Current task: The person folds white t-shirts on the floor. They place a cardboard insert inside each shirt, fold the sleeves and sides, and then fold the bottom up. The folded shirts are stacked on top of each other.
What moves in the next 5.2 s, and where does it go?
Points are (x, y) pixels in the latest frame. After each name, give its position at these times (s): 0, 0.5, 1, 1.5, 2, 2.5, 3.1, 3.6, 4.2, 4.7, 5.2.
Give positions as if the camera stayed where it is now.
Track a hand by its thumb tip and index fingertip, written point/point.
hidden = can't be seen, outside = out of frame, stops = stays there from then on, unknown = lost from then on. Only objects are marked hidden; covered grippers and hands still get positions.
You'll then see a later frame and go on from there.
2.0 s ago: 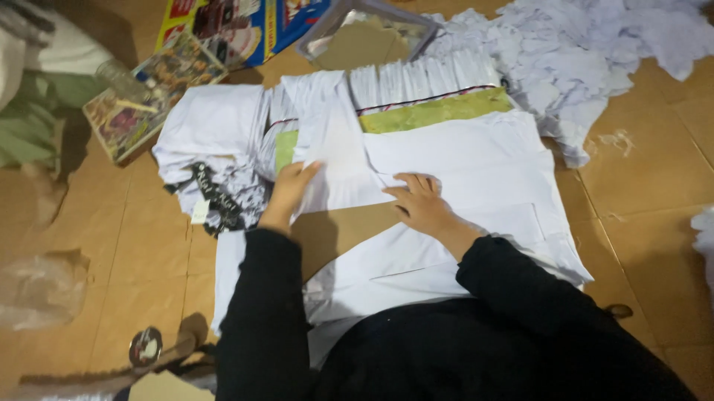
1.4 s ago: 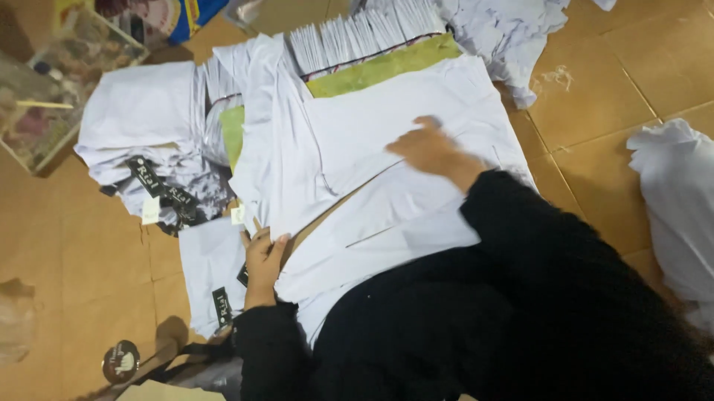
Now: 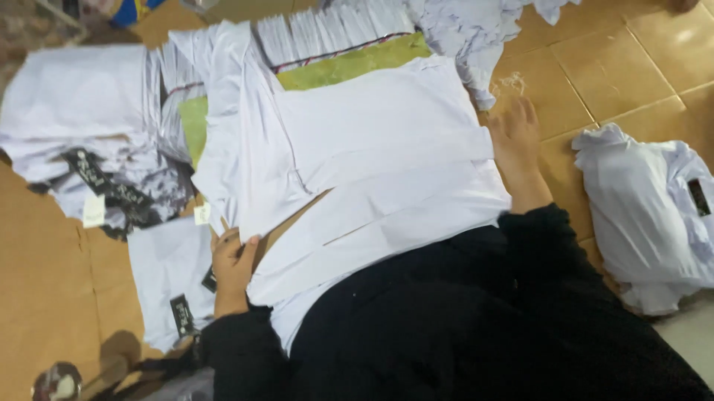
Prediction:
white t-shirt: (368, 200) (325, 213) (328, 209) (362, 227) (370, 207) (376, 212) (380, 206) (381, 211) (381, 205) (383, 200) (360, 210)
brown cardboard insert: (292, 223) (292, 223) (292, 223) hidden hidden hidden hidden (271, 254) (300, 228) (324, 210) hidden
left hand: (256, 236)/(256, 234) (255, 239)/(255, 238) (258, 239)/(256, 236) (255, 245)/(262, 245) (263, 245)/(257, 254) (265, 241)/(251, 240) (262, 242)/(256, 242) (282, 275)/(262, 221) (308, 248)/(299, 208) (326, 226)/(315, 189) (312, 224)/(317, 188)
right hand: (486, 113)/(500, 97) (276, 142)/(279, 131) (364, 102)/(357, 82) (590, 260)/(578, 266) (484, 146)/(489, 131) (418, 177)/(430, 144) (485, 139)/(490, 135) (469, 160)/(490, 162) (520, 123)/(512, 124) (508, 123)/(493, 116) (369, 173)/(355, 156)

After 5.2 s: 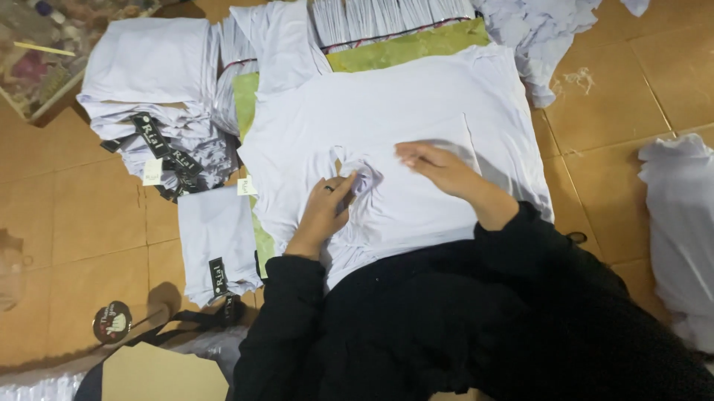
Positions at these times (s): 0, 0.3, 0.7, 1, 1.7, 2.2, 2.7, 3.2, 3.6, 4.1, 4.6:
white t-shirt: (396, 200) (402, 190) (402, 177) (397, 193) (407, 188) (402, 187) (406, 182) (402, 188) (402, 192) (330, 173) (189, 234)
left hand: (347, 209)/(356, 174) (326, 190)/(331, 174) (426, 208)/(418, 168) (357, 179)/(336, 155) (366, 186)/(339, 163) (435, 272)/(456, 264) (386, 207)/(403, 193) (328, 203)/(327, 178) (321, 201)/(299, 190) (271, 211)/(262, 202) (194, 274)/(182, 283)
right hand: (410, 164)/(398, 146) (424, 184)/(426, 151) (423, 184)/(424, 151) (420, 185)/(423, 150) (469, 160)/(484, 134) (458, 184)/(455, 165) (473, 173)/(463, 156) (472, 174)/(463, 158) (466, 180)/(457, 164) (453, 170)/(424, 168) (443, 168)/(416, 169)

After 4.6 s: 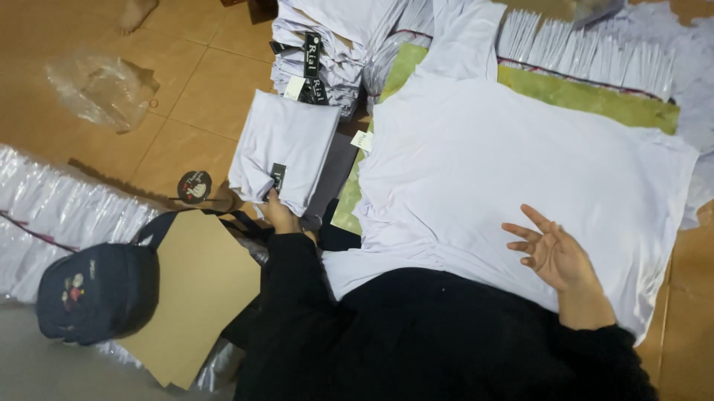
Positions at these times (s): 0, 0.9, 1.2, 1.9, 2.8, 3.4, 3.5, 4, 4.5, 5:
white t-shirt: (286, 150) (301, 172) stops
white t-shirt: (513, 184) (513, 184) (513, 184) (513, 184) (513, 184) (513, 184) (513, 184) (513, 184) (541, 196) (544, 202)
brown cardboard insert: (201, 292) (201, 292) (201, 292) (189, 259) (173, 239) (387, 151) (438, 199) (542, 133) (444, 159) (446, 158)
left hand: (273, 185)/(260, 186) (390, 179)/(380, 144) (396, 180)/(372, 153) (226, 231)/(193, 212) (175, 214)/(170, 230) (374, 220)/(387, 225) (411, 251)/(419, 252) (355, 208)/(351, 204) (377, 242)/(370, 247) (365, 237)/(356, 239)
right hand: (556, 221)/(524, 208) (588, 224)/(616, 201) (621, 250)/(658, 237) (652, 251)/(656, 263) (646, 250)/(651, 261) (566, 238)/(650, 236) (544, 244)/(616, 252) (603, 226)/(602, 209) (468, 211)/(447, 199) (452, 215)/(445, 195)

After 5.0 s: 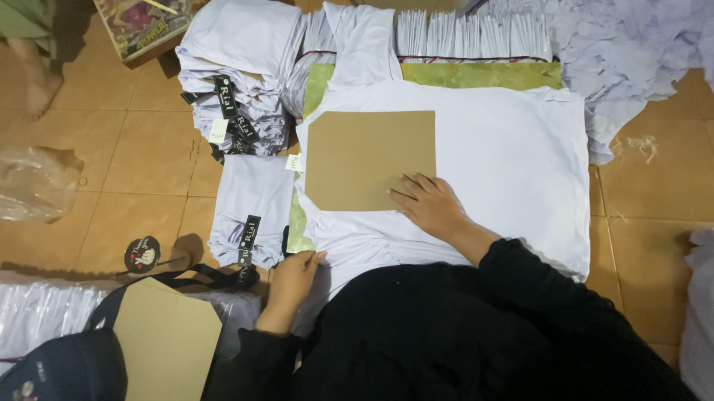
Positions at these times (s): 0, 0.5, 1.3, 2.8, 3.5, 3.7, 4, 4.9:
white t-shirt: (457, 178) (451, 175) (444, 190) (450, 184) (461, 201) (458, 202) (463, 178) (460, 205)
brown cardboard insert: (370, 160) (367, 162) (363, 153) (363, 153) (367, 189) (366, 192) (373, 187) (370, 181)
left hand: (323, 254)/(317, 259) (309, 256)/(308, 257) (316, 265)/(313, 282) (351, 213)/(367, 186) (358, 259)/(377, 229) (368, 263)/(380, 228) (370, 217)/(367, 181) (345, 208)/(347, 195)
right hand: (400, 210)/(389, 193) (399, 213)/(395, 189) (400, 255)/(396, 227) (583, 178)/(573, 185) (585, 218)/(592, 220) (593, 220)/(606, 203) (447, 199)/(438, 189) (554, 30)/(527, 32)

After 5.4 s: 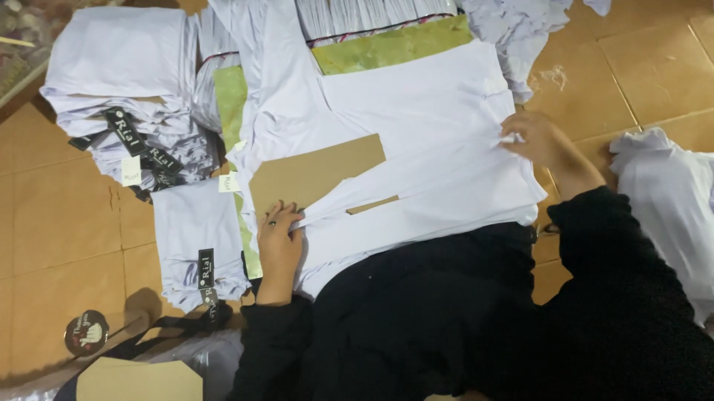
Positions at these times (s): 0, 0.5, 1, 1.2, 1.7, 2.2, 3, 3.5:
white t-shirt: (407, 178) (405, 179) (408, 182) (408, 182) (416, 179) (413, 178) (383, 183) (382, 178)
left hand: (296, 229)/(301, 219) (292, 230)/(298, 224) (289, 231)/(290, 228) (286, 230)/(285, 229) (322, 232)/(318, 212) (362, 227)/(345, 194) (253, 140)/(253, 135) (276, 109)/(263, 109)
right hand: (503, 139)/(501, 130) (521, 148)/(514, 144) (521, 153)/(519, 147) (510, 149)/(516, 148) (487, 146)/(491, 127) (486, 158)/(496, 129) (372, 146)/(368, 139) (374, 147)/(367, 139)

